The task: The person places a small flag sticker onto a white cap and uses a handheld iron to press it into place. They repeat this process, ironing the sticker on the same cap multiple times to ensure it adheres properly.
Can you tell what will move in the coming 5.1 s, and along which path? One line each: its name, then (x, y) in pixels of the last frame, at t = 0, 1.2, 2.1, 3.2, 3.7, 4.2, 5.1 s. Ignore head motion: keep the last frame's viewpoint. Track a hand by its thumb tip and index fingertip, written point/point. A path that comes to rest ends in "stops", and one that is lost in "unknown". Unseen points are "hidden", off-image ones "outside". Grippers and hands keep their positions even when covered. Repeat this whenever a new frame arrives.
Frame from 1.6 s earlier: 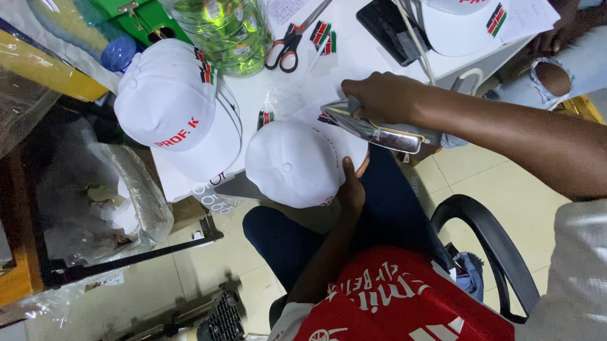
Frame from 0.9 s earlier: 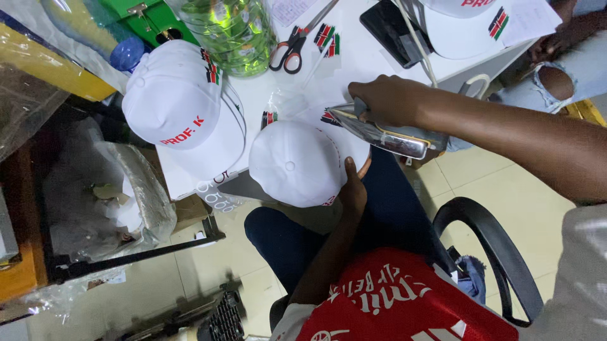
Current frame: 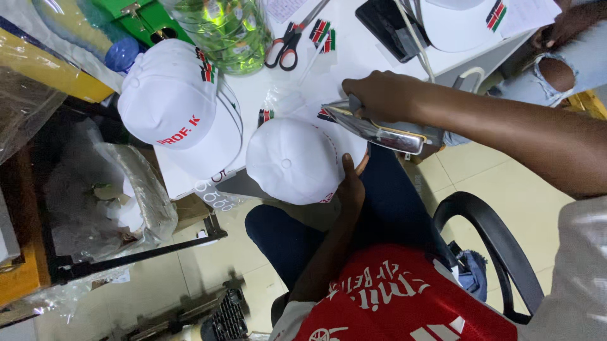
gray and chrome clothes iron: (382, 126) (380, 128) (381, 127) (394, 131) (397, 132) (384, 127) (397, 131)
left hand: (345, 148)/(357, 153) (347, 155)/(349, 152) (348, 149)/(347, 144) (345, 152)/(363, 155) (345, 152)/(363, 154) (343, 155)/(361, 154) (342, 157)/(365, 161)
right hand: (358, 112)/(351, 97) (357, 119)/(345, 104) (357, 121)/(345, 107) (372, 118)/(365, 100) (375, 119)/(369, 102) (363, 110)/(359, 96) (375, 119)/(374, 107)

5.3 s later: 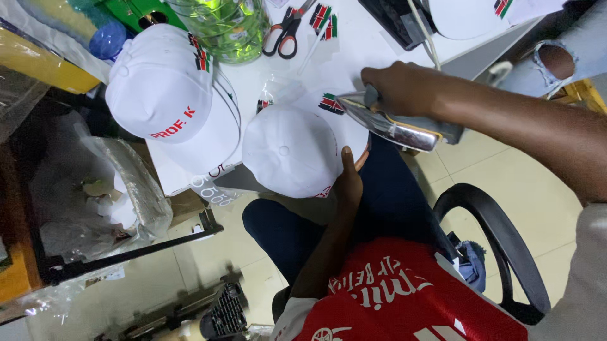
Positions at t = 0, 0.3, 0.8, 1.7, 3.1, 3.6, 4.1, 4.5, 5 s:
gray and chrome clothes iron: (396, 119) (380, 123) (388, 122) (380, 120) (381, 121) (389, 116) (399, 123) (396, 121) (384, 115)
left hand: (345, 149)/(367, 152) (345, 149)/(359, 147) (348, 149)/(339, 139) (344, 150)/(336, 143) (344, 149)/(353, 147) (345, 149)/(342, 139) (347, 149)/(342, 139) (345, 149)/(361, 147) (344, 148)/(362, 146)
right hand: (375, 108)/(375, 94) (356, 113)/(351, 96) (364, 114)/(358, 92) (361, 101)/(354, 90) (361, 105)/(351, 97) (371, 102)/(363, 93) (376, 109)/(371, 100) (373, 111)/(372, 99) (365, 100)/(362, 89)

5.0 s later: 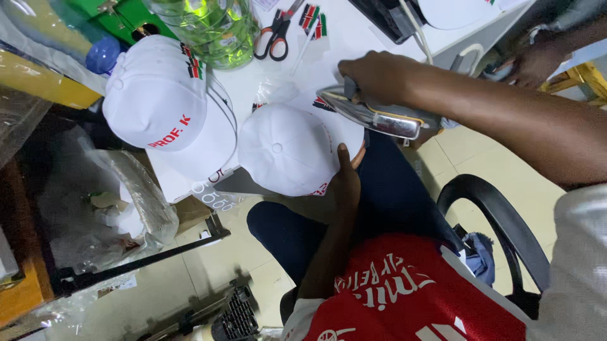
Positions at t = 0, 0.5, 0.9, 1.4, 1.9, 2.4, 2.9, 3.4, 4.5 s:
white baseball cap with red lettering and flag sticker: (299, 146) (298, 146) (299, 145) (298, 146) (297, 144) (297, 146) (296, 145) (295, 146) (280, 157)
gray and chrome clothes iron: (379, 110) (383, 115) (381, 115) (380, 118) (373, 116) (376, 119) (379, 121) (371, 56) (351, 47)
left hand: (341, 145)/(360, 142) (344, 146)/(357, 141) (343, 146)/(362, 145) (344, 146)/(359, 143) (343, 144)/(355, 143) (343, 146)/(354, 145) (337, 138)/(351, 142) (336, 162)/(321, 147) (321, 188)/(306, 169)
right hand: (360, 96)/(355, 85) (362, 101)/(360, 92) (360, 100)/(359, 91) (359, 102)/(355, 95) (351, 104)/(341, 86) (352, 105)/(344, 88) (357, 109)/(348, 90) (370, 48)/(378, 13) (369, 113)/(374, 102)

